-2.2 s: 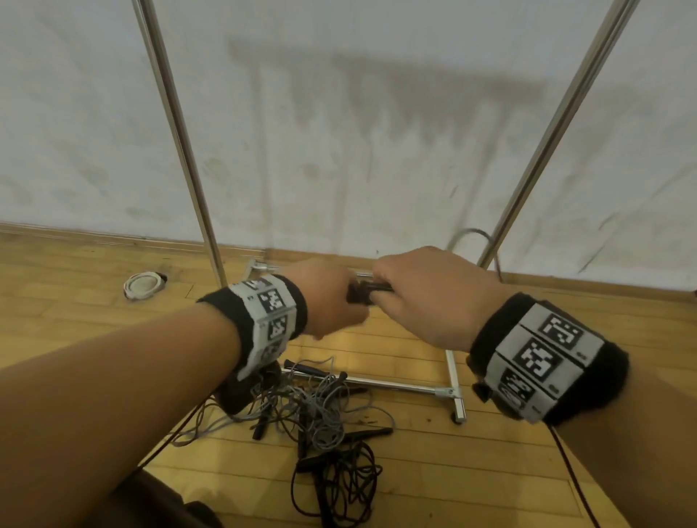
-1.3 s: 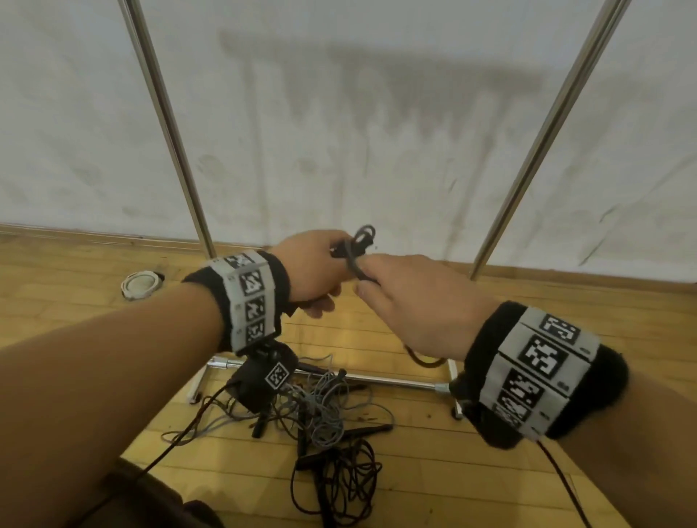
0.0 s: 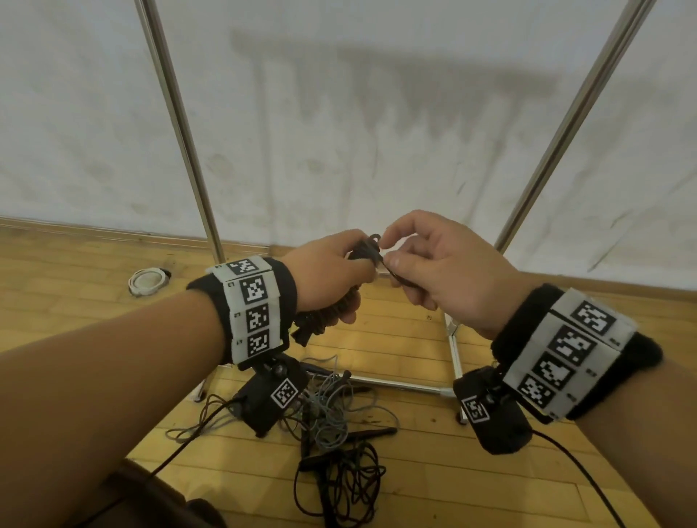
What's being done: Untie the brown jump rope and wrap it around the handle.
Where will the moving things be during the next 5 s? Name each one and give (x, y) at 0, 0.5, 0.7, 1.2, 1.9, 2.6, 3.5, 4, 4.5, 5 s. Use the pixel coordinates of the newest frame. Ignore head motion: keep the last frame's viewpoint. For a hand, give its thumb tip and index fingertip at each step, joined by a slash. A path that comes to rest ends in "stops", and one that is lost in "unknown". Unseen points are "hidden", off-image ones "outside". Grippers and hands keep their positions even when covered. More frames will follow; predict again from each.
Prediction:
dark brown wrapped jump rope: (338, 292) (335, 297) (337, 306) (334, 314) (325, 315) (334, 313) (366, 282) (363, 281) (388, 275) (401, 264)
left hand: (372, 268)/(375, 263) (363, 286)/(363, 282) (366, 310)/(366, 300) (373, 306)/(375, 297) (374, 303)/(366, 302) (391, 272)/(381, 301) (396, 280)/(366, 279) (398, 278)/(374, 273) (425, 281)/(404, 282) (417, 296)/(424, 251)
right hand: (389, 252)/(377, 248) (382, 272)/(393, 285) (389, 264)/(394, 275) (388, 271)/(382, 269) (374, 271)/(374, 270) (384, 289)/(391, 281) (428, 234)/(419, 224) (456, 193)/(448, 177) (403, 223)/(399, 227) (485, 163)/(474, 158)

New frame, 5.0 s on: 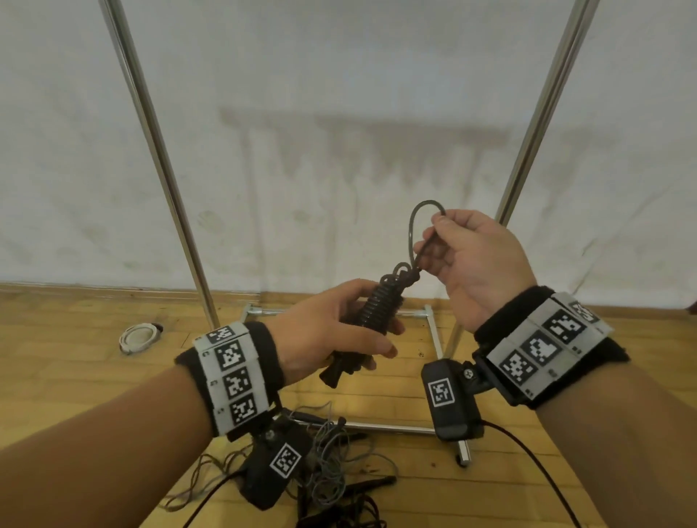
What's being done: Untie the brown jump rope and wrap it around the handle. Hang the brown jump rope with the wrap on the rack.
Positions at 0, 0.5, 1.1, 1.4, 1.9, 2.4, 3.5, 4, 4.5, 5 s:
dark brown wrapped jump rope: (376, 314) (391, 286) (471, 173) (517, 92) (538, 31) (500, 64) stops
gray jump rope: (329, 457) (329, 457) (329, 457) (329, 457) (329, 457) (329, 457) (329, 457) (311, 459) (316, 420) (328, 438)
left hand: (389, 345)/(396, 301) (387, 265)/(393, 296) (523, 23)/(515, 32) outside outside outside (290, 451)/(293, 449) outside/(267, 526) (308, 389)/(302, 365) (331, 375)/(342, 385)
right hand: (440, 220)/(431, 216) (436, 235)/(436, 219) (541, 4)/outside outside outside outside/(536, 4) (334, 447)/(336, 448) (313, 451)/(319, 458) (289, 334)/(298, 346) (349, 287)/(345, 295)

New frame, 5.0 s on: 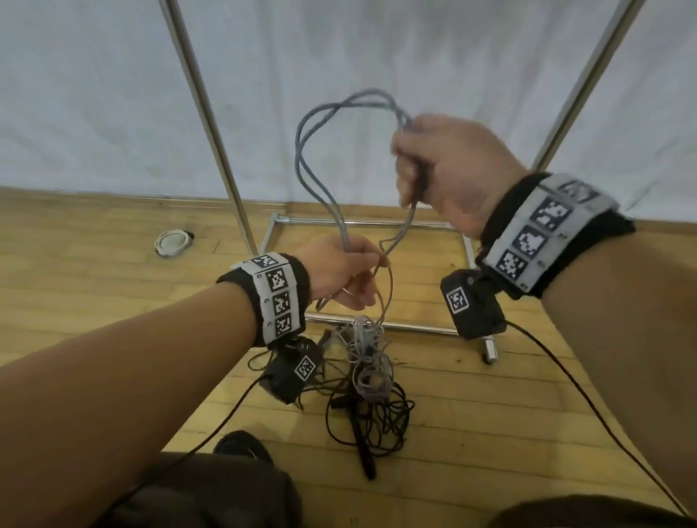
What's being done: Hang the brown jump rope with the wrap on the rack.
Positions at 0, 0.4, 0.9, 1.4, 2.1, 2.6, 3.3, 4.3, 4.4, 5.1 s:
brown jump rope with black handles: (316, 370) (316, 370) (316, 370) (298, 352) (302, 242) (485, 236) (493, 232) (473, 239) (467, 238) (472, 231)
gray jump rope: (368, 316) (371, 329) (365, 349) (372, 343) stops
left hand: (371, 258)/(382, 268) (371, 275)/(350, 287) (307, 342)/(319, 342) (304, 356)/(316, 347) (294, 143)/(293, 150) (308, 80)/(315, 76) (474, 132)/(448, 165) (461, 164)/(438, 182) (441, 133)/(424, 155) (456, 195)/(462, 192)
right hand: (401, 145)/(396, 155) (440, 266)/(443, 280) (360, 316)/(366, 327) (346, 319)/(346, 327) (322, 198)/(322, 211) (441, 186)/(437, 200) (459, 149)/(462, 176) (469, 180)/(473, 195) (473, 185)/(478, 204) (462, 192)/(459, 207)

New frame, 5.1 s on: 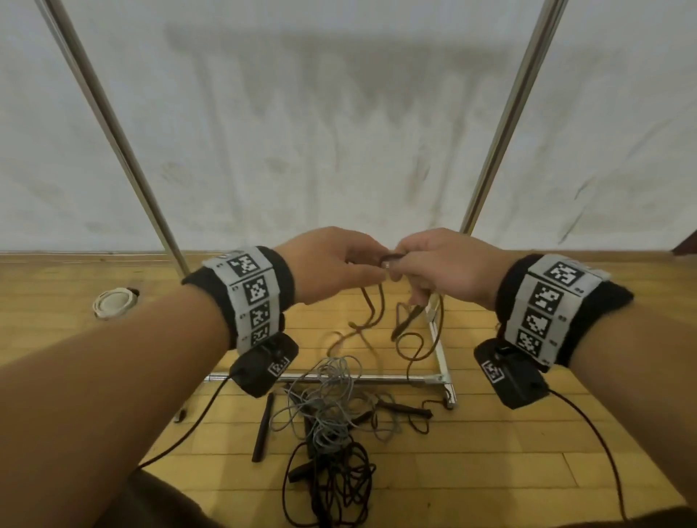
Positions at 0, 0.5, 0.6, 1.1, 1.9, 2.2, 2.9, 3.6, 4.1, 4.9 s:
brown jump rope with black handles: (387, 327) (347, 305) (347, 284) (387, 337) (340, 311) (345, 328) (315, 310) (382, 343) (305, 295) (360, 315)
left hand: (385, 268)/(390, 265) (277, 171)/(280, 200) (251, 177)/(258, 203) (406, 263)/(407, 253) (296, 206)/(295, 228) (281, 237)/(277, 221) (243, 178)/(252, 199) (399, 273)/(398, 279) (218, 161)/(223, 172) (391, 272)/(401, 263)
right hand: (390, 265)/(390, 278) (440, 288)/(448, 306) (470, 308)/(479, 324) (398, 285)/(400, 293) (459, 284)/(456, 300) (468, 290)/(472, 302) (489, 302)/(501, 321) (400, 270)/(410, 290) (496, 318)/(513, 343) (382, 248)/(387, 271)

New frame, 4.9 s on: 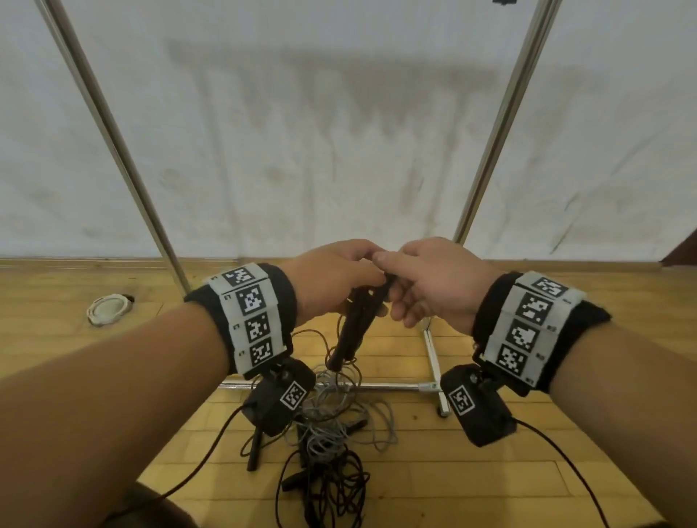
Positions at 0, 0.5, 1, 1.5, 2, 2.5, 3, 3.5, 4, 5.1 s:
brown jump rope with black handles: (354, 321) (348, 312) (356, 309) (372, 252) (387, 279) (390, 292) (386, 284) (422, 239) (374, 271) (350, 213)
left hand: (385, 280)/(394, 271) (395, 262)/(398, 269) (345, 241)/(367, 227) (319, 183)/(338, 160) (385, 299)/(365, 275) (374, 304)/(359, 295) (361, 270)/(343, 271) (433, 257)/(410, 255) (339, 270)/(329, 273) (302, 205)/(290, 203)
right hand: (376, 256)/(381, 279) (391, 300)/(370, 263) (381, 254)/(382, 275) (382, 225)/(360, 265) (399, 238)/(394, 260) (414, 240)/(407, 252) (399, 285)/(408, 304) (419, 216)/(408, 248) (387, 292)/(410, 312) (577, 339)/(594, 323)

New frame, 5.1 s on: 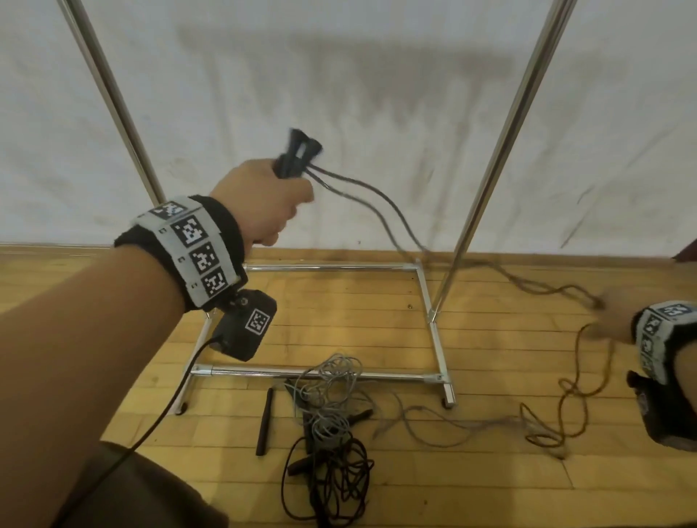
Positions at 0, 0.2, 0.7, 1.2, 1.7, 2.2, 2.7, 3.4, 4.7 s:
brown jump rope with black handles: (359, 201) (393, 274) (369, 266) (419, 271) (413, 296) (398, 217) (433, 295) (404, 298) (416, 240)
left hand: (312, 192)/(301, 190) (381, 278)/(369, 275) (344, 263)/(335, 265) (397, 286)/(390, 279) (378, 294)/(375, 293) (382, 224)/(374, 225) (406, 302)/(404, 294) (365, 303)/(367, 300) (402, 261)/(382, 264)
right hand: (586, 333)/(604, 317) (467, 287)/(452, 251) (371, 291)/(383, 306) (416, 246)/(413, 267) (428, 253)/(441, 273) (412, 253)/(414, 286) (440, 236)/(450, 250) (416, 233)/(422, 261) (413, 261)/(408, 288)

